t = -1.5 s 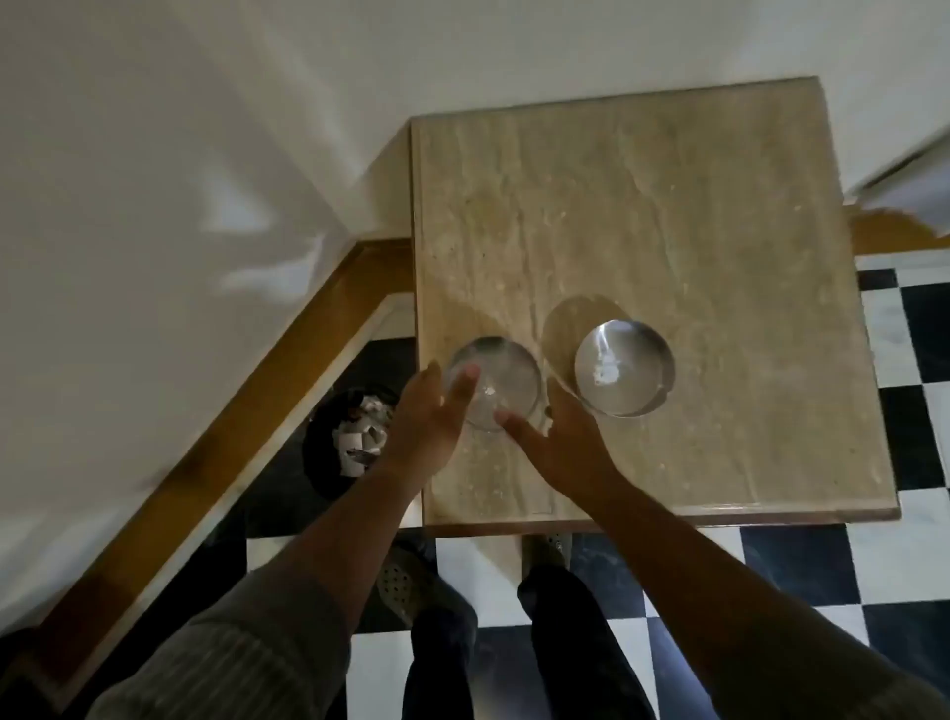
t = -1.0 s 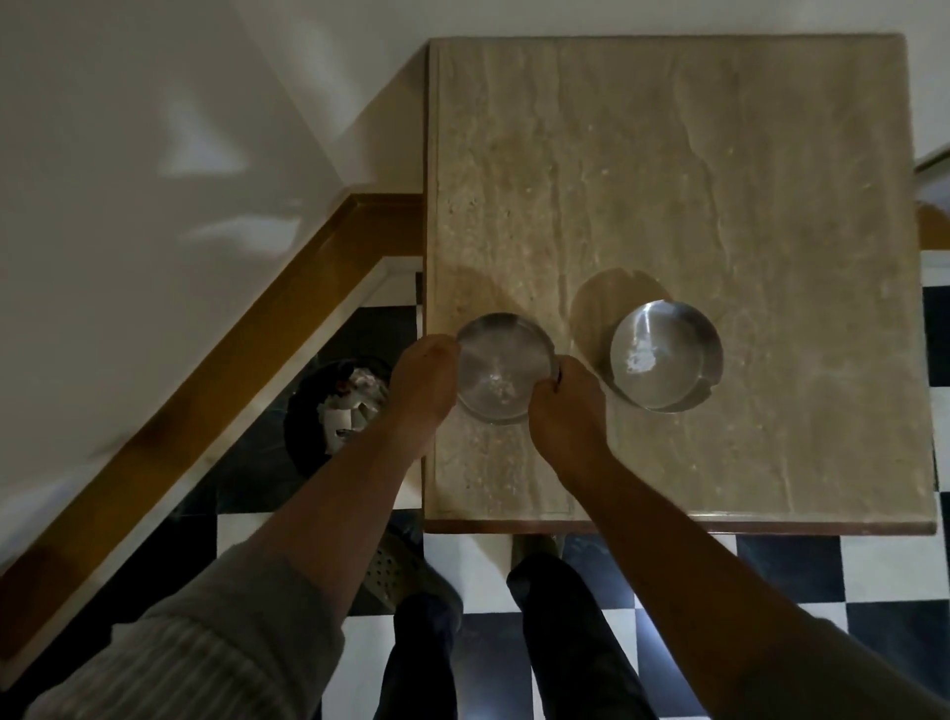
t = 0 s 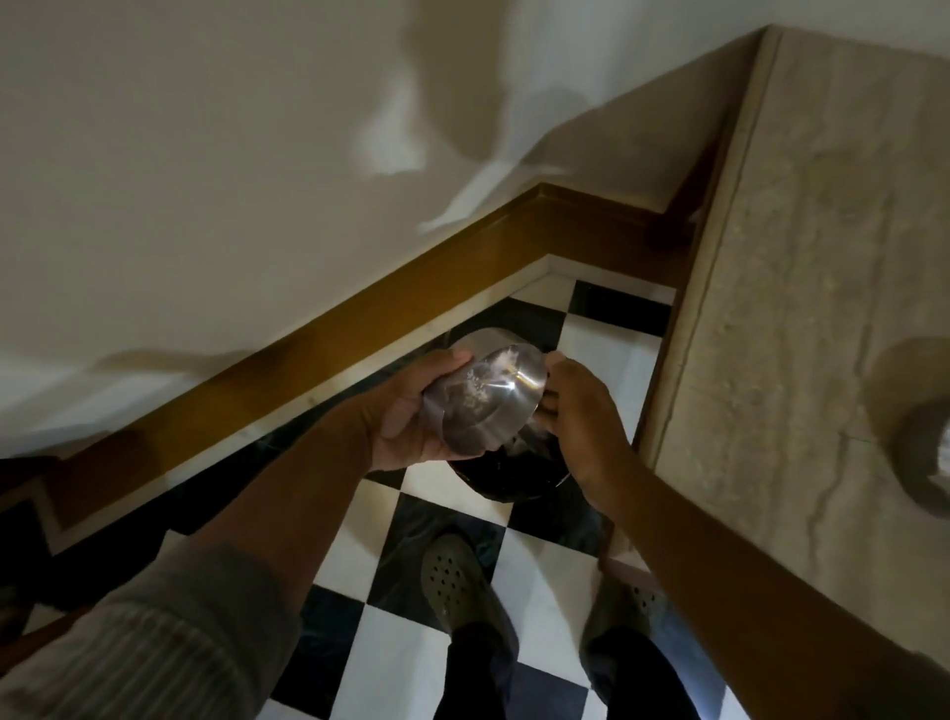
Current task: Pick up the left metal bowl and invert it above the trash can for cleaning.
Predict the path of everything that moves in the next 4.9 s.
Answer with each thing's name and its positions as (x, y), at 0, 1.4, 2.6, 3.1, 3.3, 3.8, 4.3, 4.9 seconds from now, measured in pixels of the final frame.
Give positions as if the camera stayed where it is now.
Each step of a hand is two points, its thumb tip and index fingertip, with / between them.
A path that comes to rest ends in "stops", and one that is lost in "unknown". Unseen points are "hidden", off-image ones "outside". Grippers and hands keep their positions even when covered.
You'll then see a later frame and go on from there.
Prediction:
round metal bowl: (484, 393) (510, 390) (504, 408) (514, 402) (515, 411) (514, 413) (510, 411) (526, 388)
left hand: (480, 360)/(508, 367) (513, 448)/(520, 336) (496, 468)/(503, 352) (517, 457)/(513, 344) (521, 468)/(513, 355) (525, 471)/(507, 348) (529, 473)/(505, 336) (469, 378)/(485, 381)
right hand: (542, 360)/(522, 364) (524, 511)/(519, 382) (517, 530)/(509, 408) (520, 527)/(515, 404) (523, 519)/(519, 404) (508, 533)/(506, 416) (539, 457)/(520, 405) (578, 383)/(565, 397)

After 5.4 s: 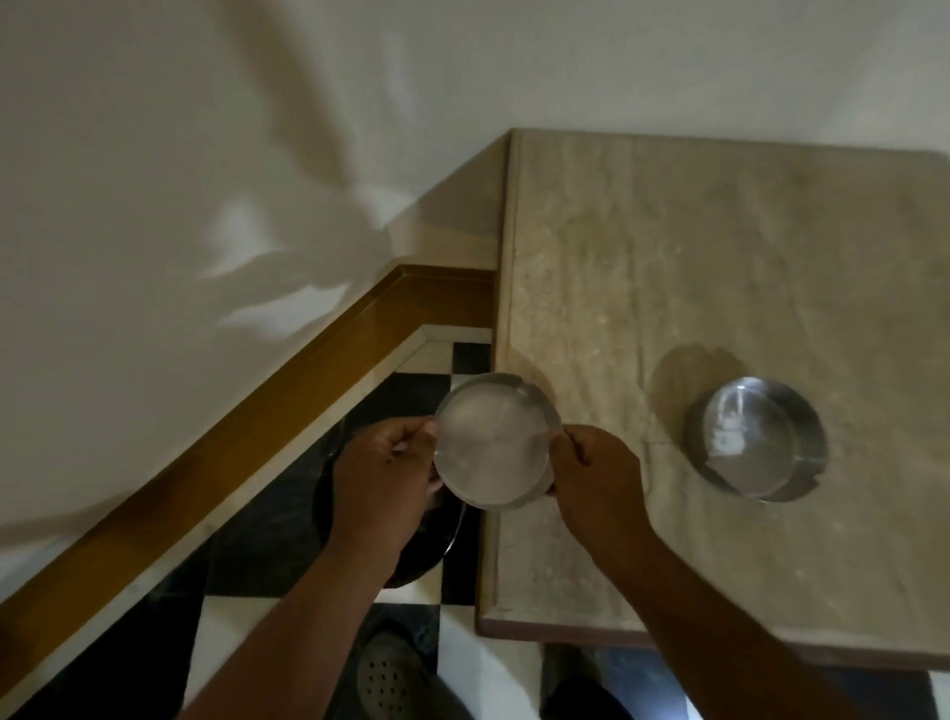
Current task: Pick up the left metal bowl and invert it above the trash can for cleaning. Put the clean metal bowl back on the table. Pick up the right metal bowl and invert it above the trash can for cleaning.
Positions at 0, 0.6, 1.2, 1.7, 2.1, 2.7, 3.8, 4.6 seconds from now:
round metal bowl: (497, 441) (596, 436) stops
round metal bowl: (763, 439) (763, 439) (763, 439) (726, 439) (729, 415) (403, 439) (386, 472) (383, 481)
left hand: (431, 427)/(445, 424) (534, 415)/(560, 416) (678, 422)/(645, 416) (765, 428)/(734, 429) (729, 376)/(739, 379) (327, 409)/(418, 428) (374, 538)/(344, 416) (359, 540)/(363, 419)
right hand: (562, 434)/(548, 460) (649, 436)/(655, 468) (777, 512)/(755, 555) (843, 433)/(809, 471) (866, 401)/(820, 440) (477, 417)/(467, 451) (432, 507)/(401, 438) (376, 598)/(366, 481)

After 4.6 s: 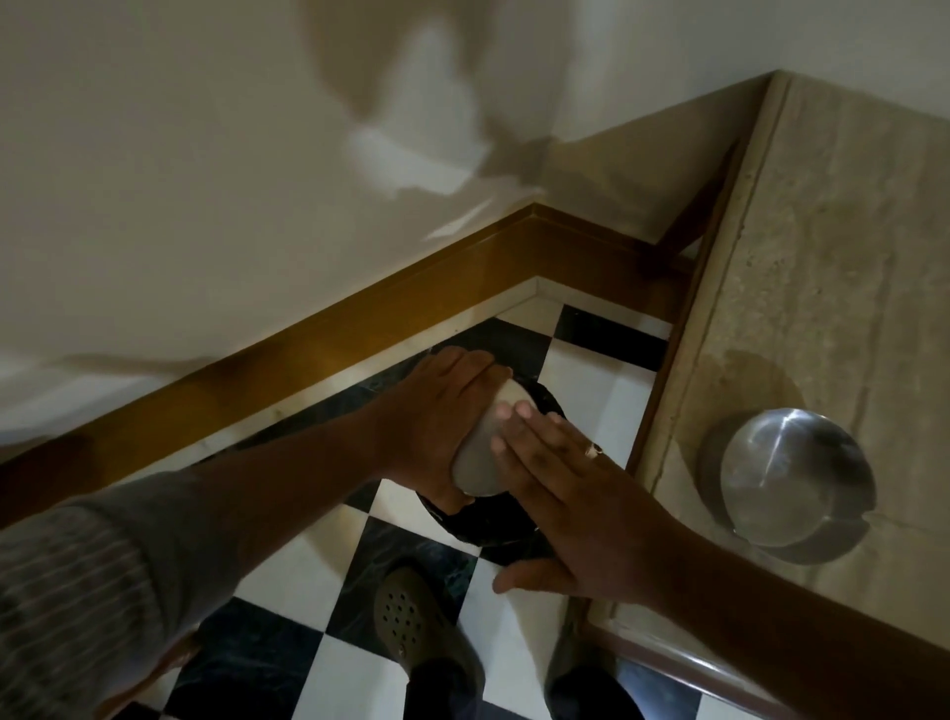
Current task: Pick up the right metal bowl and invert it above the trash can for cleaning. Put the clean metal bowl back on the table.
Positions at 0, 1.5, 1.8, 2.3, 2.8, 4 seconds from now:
round metal bowl: (491, 438) (501, 434) (508, 437) (510, 448) (505, 459) (737, 437)
left hand: (477, 501)/(504, 372) (498, 495)/(498, 378) (500, 501)/(501, 382) (507, 508)/(507, 393) (508, 521)/(499, 399) (671, 399)/(709, 402)
right hand: (497, 574)/(501, 442) (487, 589)/(500, 434) (489, 605)/(499, 446) (491, 589)/(500, 441) (523, 550)/(510, 465) (856, 450)/(810, 484)

